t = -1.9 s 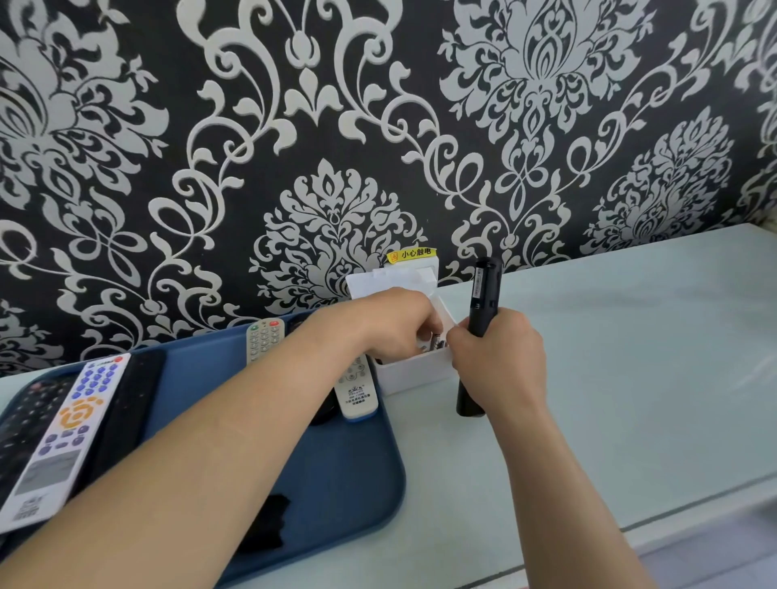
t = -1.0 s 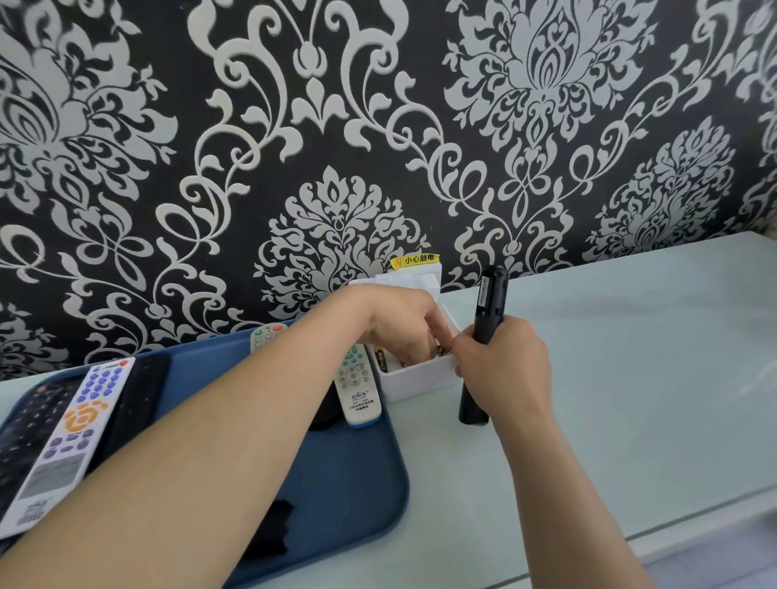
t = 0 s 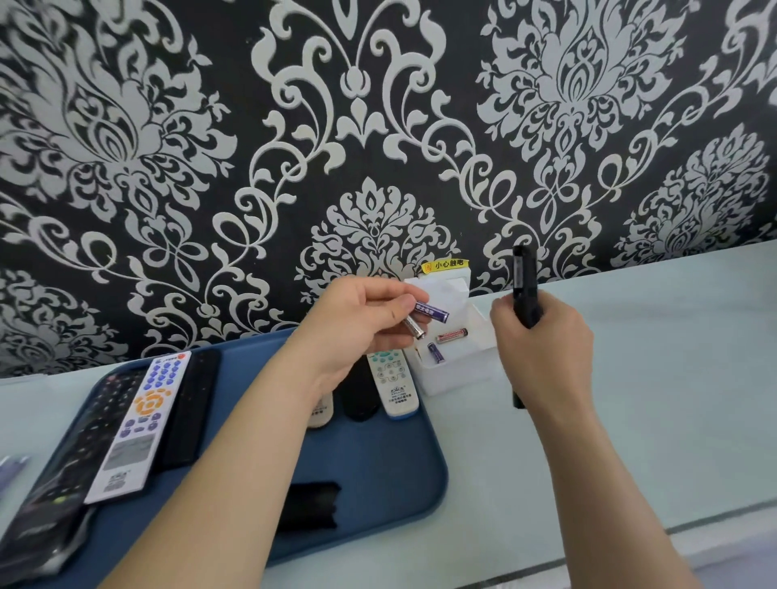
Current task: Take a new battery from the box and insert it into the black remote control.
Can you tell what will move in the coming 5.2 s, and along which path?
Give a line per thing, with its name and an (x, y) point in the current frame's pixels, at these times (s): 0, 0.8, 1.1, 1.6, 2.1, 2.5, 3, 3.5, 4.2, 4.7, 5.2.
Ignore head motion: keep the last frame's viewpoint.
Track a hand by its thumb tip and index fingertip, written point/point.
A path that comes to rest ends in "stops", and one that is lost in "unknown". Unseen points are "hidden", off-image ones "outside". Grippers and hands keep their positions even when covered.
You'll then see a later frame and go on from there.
black contoured remote control: (526, 325) (379, 334) (361, 341) (399, 345) (504, 354) (508, 359) (507, 363) (516, 365) (537, 349) (439, 353) (371, 360)
white plastic battery box: (452, 340) (452, 340) (452, 340) (452, 340) (436, 343) (440, 318) (435, 315) (448, 318) (453, 334) stops
purple battery: (430, 312) (335, 328) (315, 328) (350, 325) (426, 356) (480, 378) (473, 372) (477, 375) (483, 354) (385, 346) (312, 364)
silver and purple battery: (413, 327) (303, 361) (302, 383) (332, 384) hidden hidden hidden hidden (431, 342) (341, 362) (272, 383)
left hand: (409, 303)/(429, 302) (303, 329)/(327, 324) (307, 346)/(312, 337) (347, 345)/(363, 306) (420, 325)/(418, 327) (417, 323)/(424, 305) (424, 341)/(426, 348) (458, 339)/(470, 329) (419, 318)/(446, 312) (388, 355)/(389, 328) (313, 378)/(320, 336)
right hand: (505, 301)/(520, 334) (330, 335)/(326, 320) (308, 327)/(305, 310) (346, 326)/(347, 317) (473, 338)/(483, 360) (492, 364)/(481, 367) (490, 362)/(466, 360) (493, 363)/(478, 364) (485, 333)/(485, 317) (385, 329)/(381, 338) (318, 343)/(319, 357)

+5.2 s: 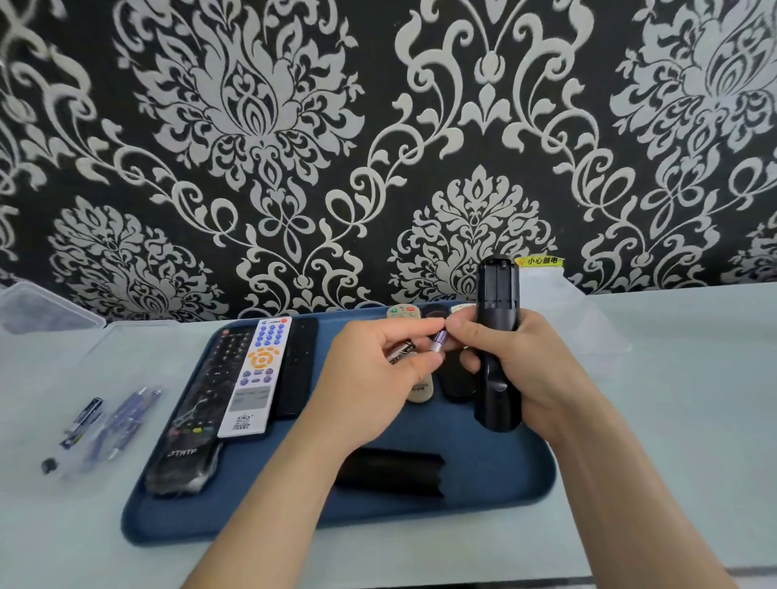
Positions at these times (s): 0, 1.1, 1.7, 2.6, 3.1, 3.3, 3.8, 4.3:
black contoured remote control: (498, 344) (445, 370) (453, 385) (462, 367) (456, 370) (457, 372) (458, 369) (640, 370)
purple battery: (438, 340) (432, 303) (419, 316) (439, 303) (432, 300) (428, 305) (437, 301) (632, 312)
silver and purple battery: (401, 352) hidden (380, 323) (412, 300) (408, 299) (416, 308) (417, 296) hidden
left hand: (439, 353)/(451, 314) (440, 324)/(447, 289) (410, 312)/(423, 284) (406, 299)/(411, 286) (404, 297)/(400, 275) (414, 305)/(417, 281) (420, 298)/(417, 283) (544, 324)/(531, 325)
right hand: (444, 321)/(446, 334) (440, 290)/(402, 357) (421, 327)/(399, 345) (448, 315)/(423, 330) (431, 314)/(410, 331) (435, 317)/(411, 333) (427, 317)/(415, 337) (602, 323)/(611, 344)

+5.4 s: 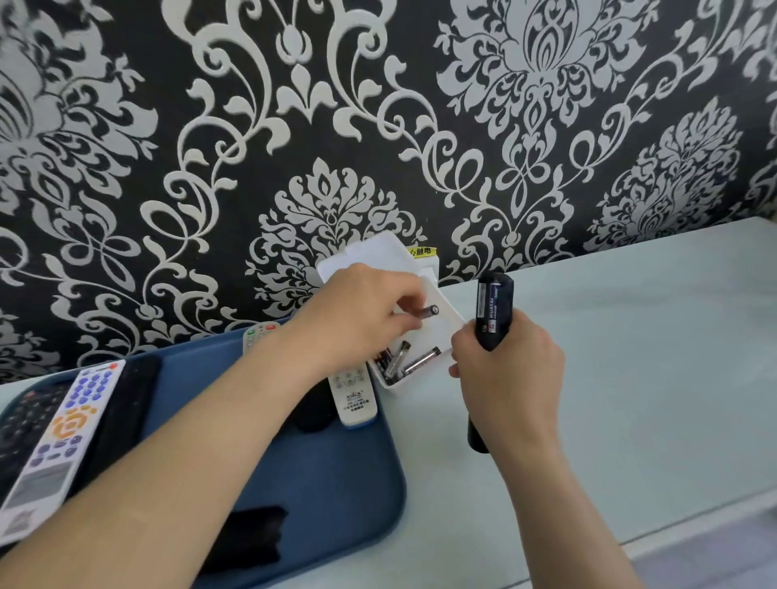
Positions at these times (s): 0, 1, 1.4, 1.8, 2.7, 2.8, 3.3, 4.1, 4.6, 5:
black contoured remote control: (488, 361) (503, 377) (487, 386) (469, 381) (345, 410) (340, 412) (317, 407) (295, 423) (281, 438) (269, 450)
long black battery cover: (240, 539) (240, 539) (240, 539) (240, 539) (240, 539) (240, 539) (240, 539) (246, 528) (204, 407) (130, 338)
white plastic battery box: (410, 330) (410, 341) (405, 344) stops
purple battery: (493, 302) (495, 315) (482, 307) (466, 299) (322, 333) (317, 332) (297, 321) (260, 351) (248, 363) (230, 380)
silver and purple battery: (421, 312) hidden hidden hidden (294, 337) (295, 334) (281, 326) (243, 358) (233, 369) (215, 388)
left hand: (421, 320)/(422, 313) (374, 370)/(403, 369) (405, 380)/(420, 380) (352, 335)/(377, 345) (305, 317)/(292, 296) (303, 316)/(297, 298) (280, 341)/(280, 295) (245, 546)/(245, 510) (180, 409)/(184, 393) (85, 370)/(99, 347)
right hand: (471, 326)/(472, 342) (471, 332)/(481, 352) (458, 348)/(455, 356) (446, 313)/(433, 327) (322, 334)/(288, 351) (316, 338)/(285, 354) (299, 347)/(252, 354) (256, 374)/(231, 364) (215, 406)/(217, 386) (229, 327)/(216, 416)

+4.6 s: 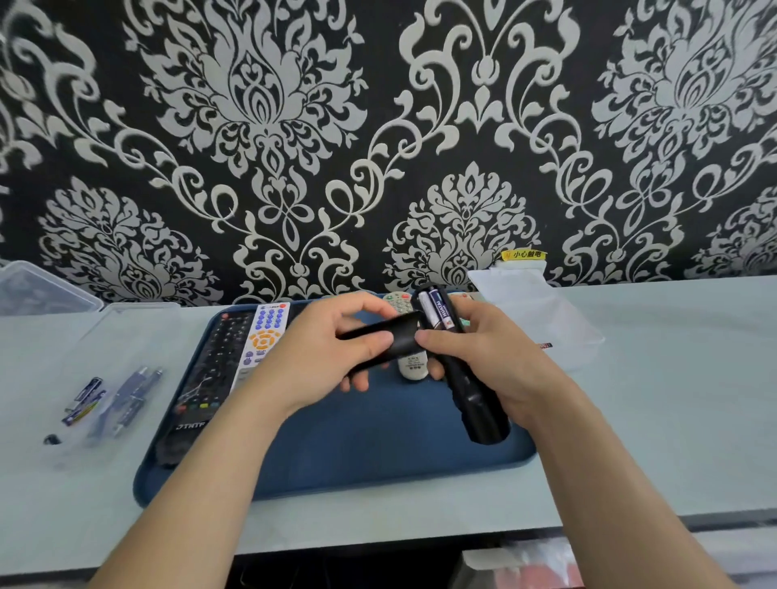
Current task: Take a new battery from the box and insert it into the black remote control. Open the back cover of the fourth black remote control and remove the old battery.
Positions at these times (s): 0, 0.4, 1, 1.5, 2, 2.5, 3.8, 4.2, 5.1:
black contoured remote control: (461, 368) (455, 373) (453, 411) (430, 306) (421, 307) (436, 330) (355, 344) (369, 330) (377, 377)
long black battery cover: (382, 341) (354, 276) (385, 361) (378, 326) (383, 330) hidden hidden hidden hidden
slim black remote control: (297, 312) (297, 312) (297, 312) (297, 312) (297, 312) (297, 312) (297, 312) (298, 331) (367, 297)
left hand: (389, 333)/(398, 321) (359, 287)/(360, 275) (389, 387)/(392, 349) (391, 340)/(407, 291) (405, 332)/(412, 289) (437, 406)/(447, 309) (352, 341)/(352, 331) (314, 372)/(304, 359) (361, 304)/(358, 305)
right hand: (415, 335)/(412, 322) (441, 278)/(411, 344) (406, 318)/(381, 380) (481, 261)/(470, 274) (469, 257)/(452, 276) (483, 257)/(467, 272) (399, 326)/(379, 307) (357, 355)/(354, 361) (373, 295)/(351, 299)

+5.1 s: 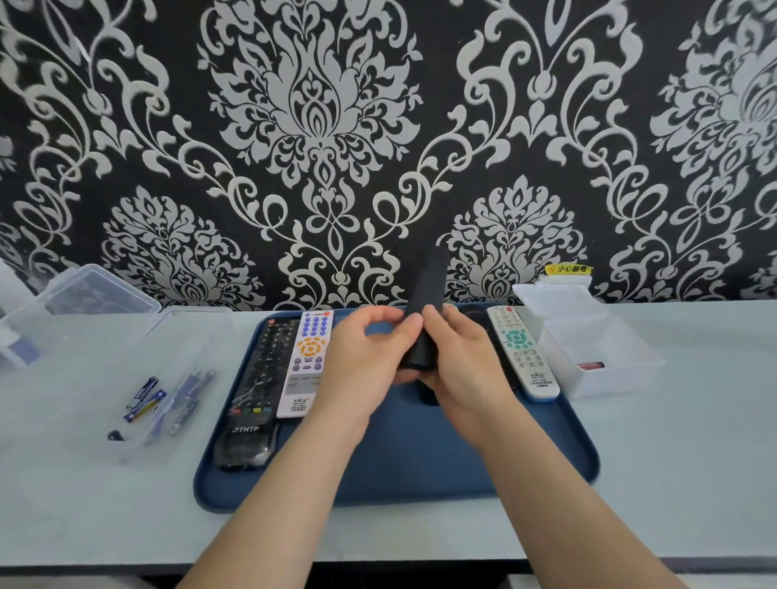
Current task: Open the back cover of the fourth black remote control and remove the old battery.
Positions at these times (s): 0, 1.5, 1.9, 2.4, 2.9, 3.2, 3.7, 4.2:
slim black remote control: (425, 310) (464, 311) (451, 312) (443, 319) (449, 311) (446, 314) (441, 312) (463, 313)
short black battery cover: (420, 347) (422, 435) stops
pair of blue batteries: hidden (464, 348) (456, 353) (455, 366) (468, 357) (467, 360) (462, 359) hidden
left hand: (417, 316)/(412, 317) (442, 348)/(454, 324) (455, 365)/(450, 330) (448, 345)/(443, 315) (463, 357)/(471, 341) (463, 365)/(471, 345) (452, 363)/(472, 347) (483, 342)/(487, 340)
right hand: (426, 307)/(403, 310) (469, 294)/(437, 301) (457, 293)/(431, 309) (450, 301)/(424, 309) (468, 290)/(422, 299) (469, 289)/(418, 307) (452, 307)/(418, 310) (467, 304)/(438, 305)

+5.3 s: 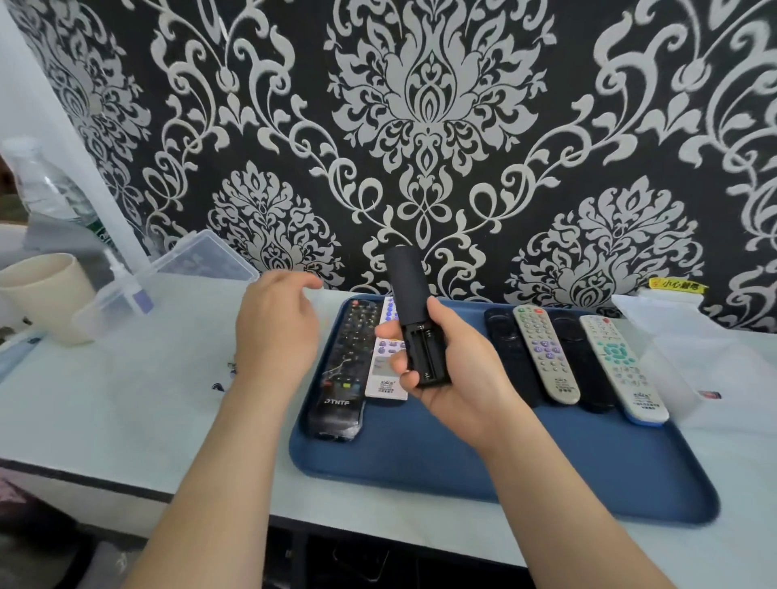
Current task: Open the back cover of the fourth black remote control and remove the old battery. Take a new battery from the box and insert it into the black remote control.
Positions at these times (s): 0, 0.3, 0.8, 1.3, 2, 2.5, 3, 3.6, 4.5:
white plastic battery box: (704, 364) (704, 364) (704, 364) (729, 372) (720, 349) (735, 373) (734, 370) (726, 378) outside
slim black remote control: (416, 317) (484, 314) (776, 319) outside outside outside outside outside outside
pair of red batteries: hidden hidden hidden (747, 419) (760, 386) (770, 361) (750, 381) (748, 374) (744, 361)
left hand: (290, 291)/(316, 278) (458, 301)/(466, 280) (715, 395)/(706, 387) (704, 429)/(715, 437) (723, 398)/(729, 389) outside (761, 400)/(766, 392) (757, 418)/(767, 424) (753, 350)/outside
right hand: (422, 301)/(384, 317) (466, 318)/(456, 309) (758, 347)/(773, 375) outside outside outside outside outside (754, 332)/(728, 360)

